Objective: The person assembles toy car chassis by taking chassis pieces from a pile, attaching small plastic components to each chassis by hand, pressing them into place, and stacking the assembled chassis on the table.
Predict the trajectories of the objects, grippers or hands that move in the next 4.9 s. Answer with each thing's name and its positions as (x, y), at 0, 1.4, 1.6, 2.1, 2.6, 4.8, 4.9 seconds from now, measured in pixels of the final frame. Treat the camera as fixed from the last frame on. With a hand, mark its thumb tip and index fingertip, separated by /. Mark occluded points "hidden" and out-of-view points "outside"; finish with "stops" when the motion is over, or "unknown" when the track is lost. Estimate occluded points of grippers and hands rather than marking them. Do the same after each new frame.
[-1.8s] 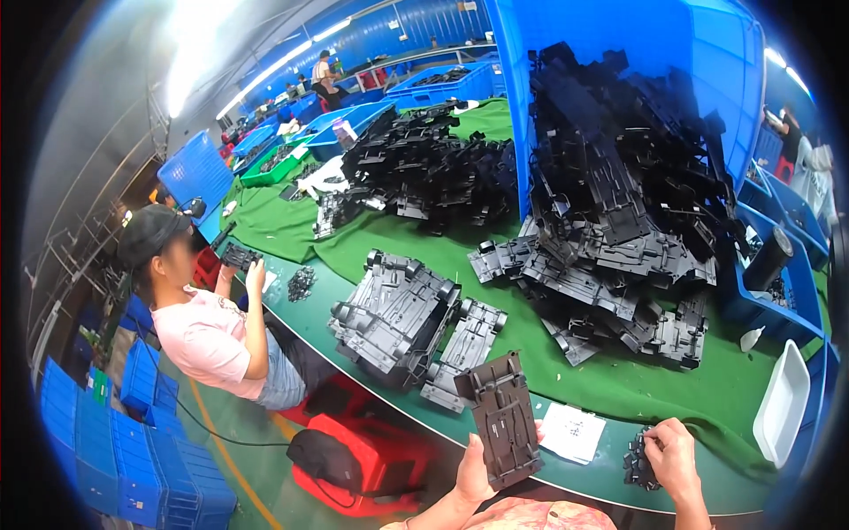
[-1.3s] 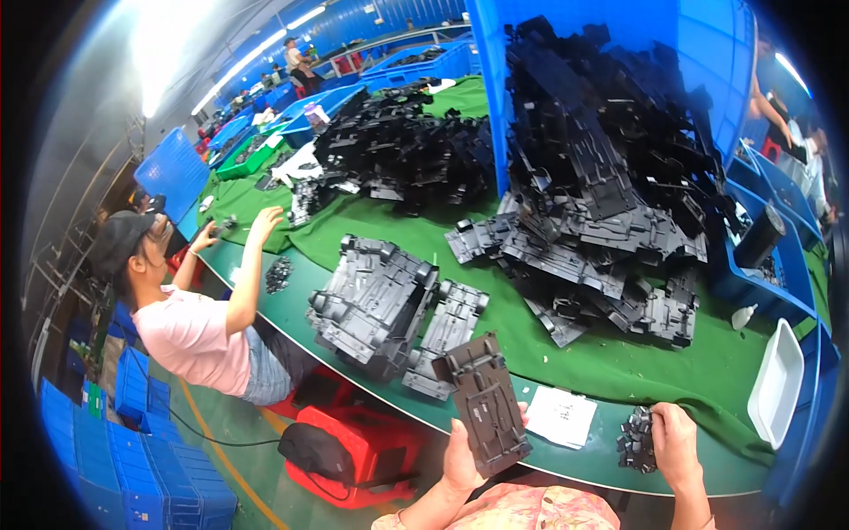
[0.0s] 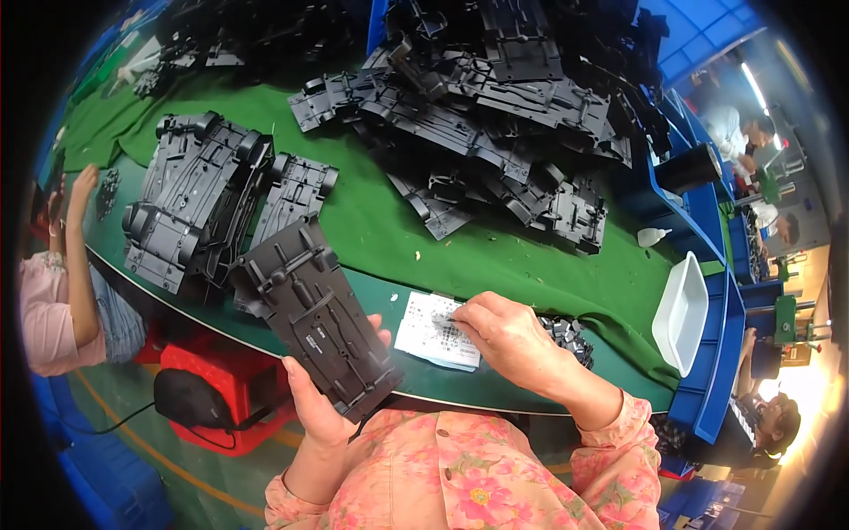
black toy car chassis: (322, 322) (342, 293) (361, 292) (381, 290) (394, 293) (242, 102) (242, 102)
small black plastic clip: (451, 319) (461, 330) (447, 349) (406, 402) (401, 408) hidden hidden
left hand: (272, 360)/(337, 305) (289, 301)/(366, 273) (315, 296)/(382, 272) (320, 316)/(395, 278) (317, 337)/(400, 286) (276, 204)/(260, 165) (277, 206)/(261, 168)
right hand: (466, 328)/(461, 317) (474, 330)/(467, 328) (477, 366)/(473, 356) (432, 415)/(422, 396) (434, 420)/(418, 405) (638, 253)/(632, 242) (644, 258)/(640, 246)

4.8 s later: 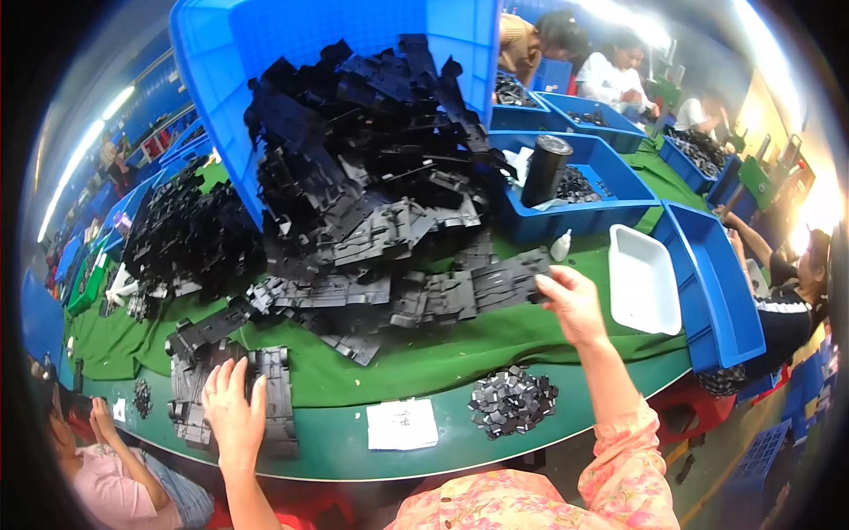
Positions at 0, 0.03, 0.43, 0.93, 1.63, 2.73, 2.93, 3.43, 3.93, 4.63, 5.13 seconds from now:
black toy car chassis: (210, 331) (210, 331) (219, 325) (230, 318) (182, 401) hidden hidden hidden hidden hidden hidden
black toy car chassis: (508, 281) (511, 279) (538, 272) (525, 287) (523, 285) (421, 417) (424, 425) (356, 433) (356, 435) (333, 448) (331, 450)
left hand: (258, 384)/(239, 364) (260, 385)/(241, 365) (215, 342)/(192, 322) (234, 335)/(222, 318) (175, 399)/(177, 402) (369, 412)/(414, 403) (377, 427)/(433, 414) (321, 443)/(368, 417) (324, 447)/(371, 420) (304, 462)/(344, 431) (303, 463)/(338, 429)
right hand: (533, 280)/(530, 272) (539, 281)/(536, 271) (581, 288)/(581, 273) (567, 299)/(569, 285) (569, 299)/(570, 285) (476, 345)/(457, 344) (459, 361)/(444, 349) (503, 387)/(495, 376) (489, 387)/(488, 382) (429, 408)/(431, 407) (430, 421)/(414, 412)

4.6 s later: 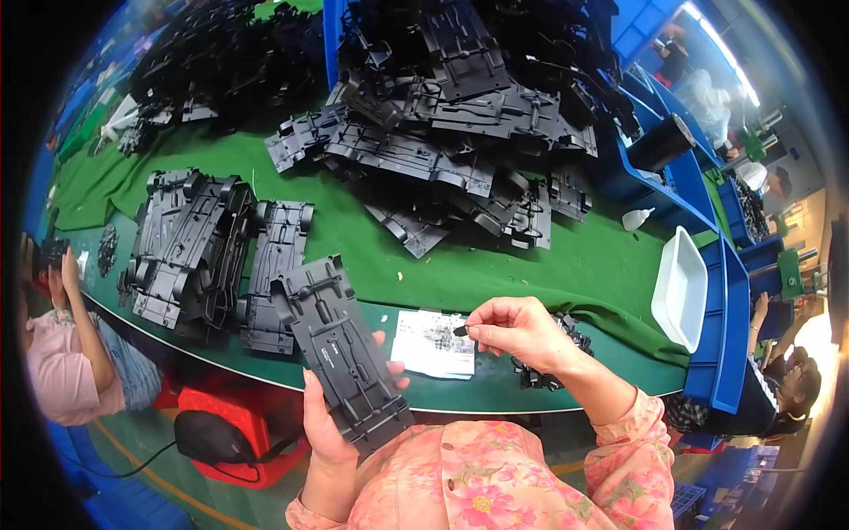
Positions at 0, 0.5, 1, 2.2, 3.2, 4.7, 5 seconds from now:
black toy car chassis: (341, 355) (338, 356) (340, 354) (375, 330) (381, 329) (337, 347) (340, 344)
small black plastic clip: (460, 331) (442, 337) (434, 338) (409, 421) (403, 426) hidden hidden
left hand: (298, 368)/(360, 334) (296, 368)/(352, 330) (298, 367)/(354, 327) (341, 335)/(381, 301) (356, 359)/(378, 306) (306, 378)/(333, 324) (312, 377)/(339, 324)
right hand: (472, 332)/(470, 330) (465, 348)/(451, 331) (459, 351)/(447, 336) (442, 427)/(423, 416) (437, 433)/(416, 423) (543, 325)/(543, 312) (542, 323)/(538, 306)

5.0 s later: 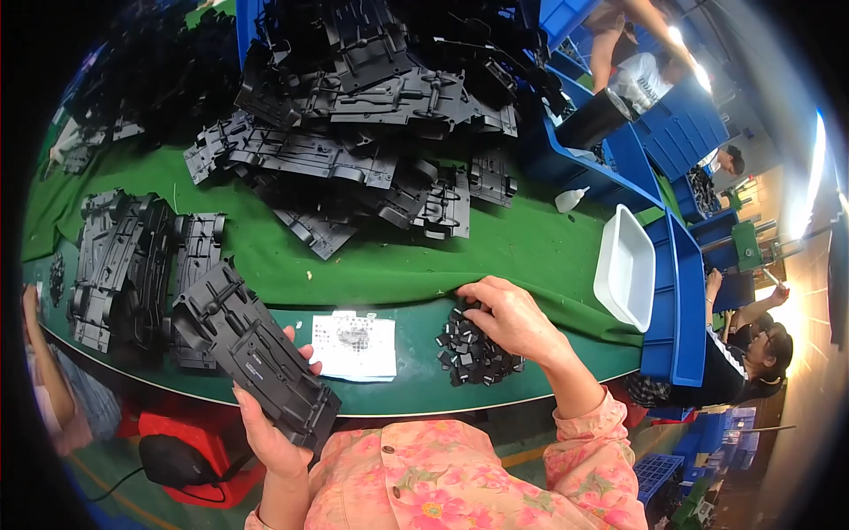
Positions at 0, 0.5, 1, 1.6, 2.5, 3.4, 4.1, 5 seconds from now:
black toy car chassis: (256, 355) (263, 361) (256, 363) (247, 367) (253, 363) (263, 362) (260, 366) (100, 402)
small black plastic clip: hidden hidden (441, 324) (362, 336) (362, 343) (353, 412) (352, 415) hidden
left hand: (231, 391)/(256, 334) (235, 392)/(262, 337) (228, 387)/(255, 337) (225, 393)/(248, 343) (214, 385)/(263, 332) (218, 391)/(278, 330) (227, 412)/(284, 340) (118, 463)/(107, 363)
right hand: (471, 316)/(465, 298) (472, 308)/(468, 295) (450, 320)/(446, 317) (377, 341)/(372, 331) (372, 342)/(372, 339) (399, 421)/(372, 405) (391, 423)/(364, 414) (383, 415)/(380, 415)

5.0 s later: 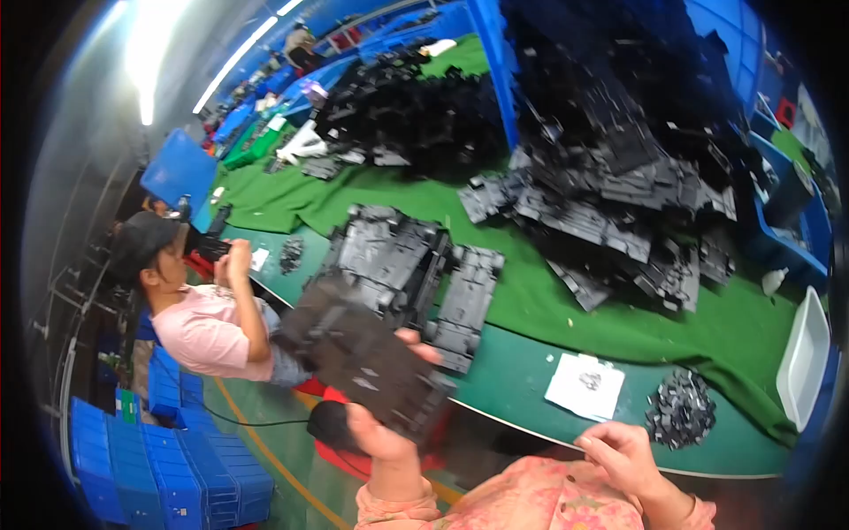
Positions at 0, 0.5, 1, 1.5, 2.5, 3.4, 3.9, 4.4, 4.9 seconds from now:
black toy car chassis: (365, 360) (309, 247) (319, 246) (318, 261) (318, 261) hidden hidden hidden hidden
black toy car chassis: (584, 223) (584, 223) (584, 223) (569, 238) (574, 278) (571, 305) (580, 300) (584, 307) (572, 318)
black toy car chassis: (466, 305) (466, 305) (466, 305) (466, 305) (466, 305) (466, 305) (466, 305) (477, 323) (462, 338)
left hand: (343, 407)/(371, 336) (313, 253)/(308, 239) (315, 254)/(309, 240) (326, 318)/(325, 298) (465, 319)/(467, 284) (321, 269)/(314, 246) (463, 350)/(454, 310) (454, 368)/(453, 332) (380, 303)/(372, 270)
right hand: (582, 445)/(579, 446) (565, 449)/(564, 442) (631, 338)/(634, 327) (627, 257)/(628, 246) (652, 303)/(647, 305) (647, 330)/(641, 332) (657, 326)/(650, 326) (658, 336)/(650, 335) (649, 343)/(642, 345)

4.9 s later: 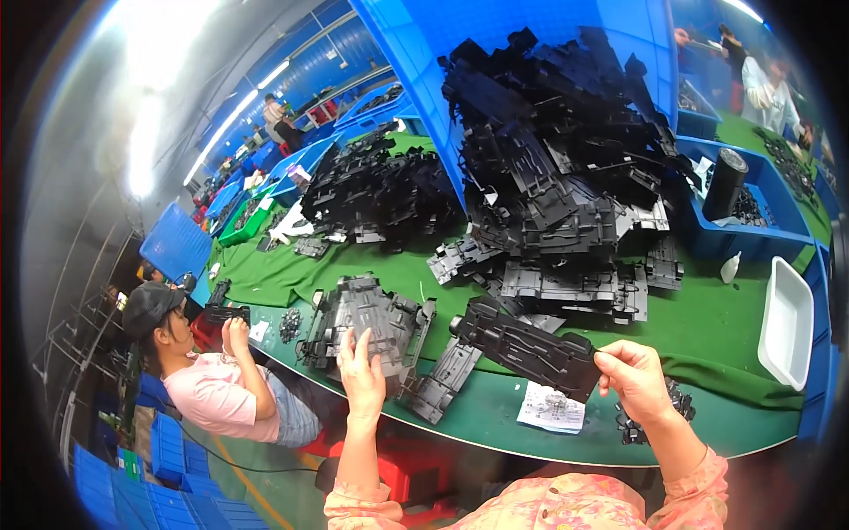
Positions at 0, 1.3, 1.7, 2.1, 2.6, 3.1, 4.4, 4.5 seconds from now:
black toy car chassis: (528, 348) (521, 350) (507, 367) (488, 391) (487, 406) (498, 405) (486, 406) (484, 406)
stack of black chassis: (367, 331) (370, 340) (391, 337) stops
small black plastic clip: hidden hidden hidden hidden hidden (639, 386) (571, 403) (567, 402)
left hand: (376, 359)/(367, 331) (341, 344)/(343, 340) (450, 380)/(482, 354) (444, 385)/(494, 363) (446, 402)/(497, 380) (455, 399)/(512, 384) (448, 408)/(503, 389) (447, 408)/(502, 390)
right hand: (601, 357)/(597, 360) (595, 359)/(591, 364) (582, 384)/(576, 388) (584, 449)/(578, 444) (644, 399)/(643, 390) (651, 386)/(649, 383) (581, 406)/(575, 396) (579, 405)/(573, 396)

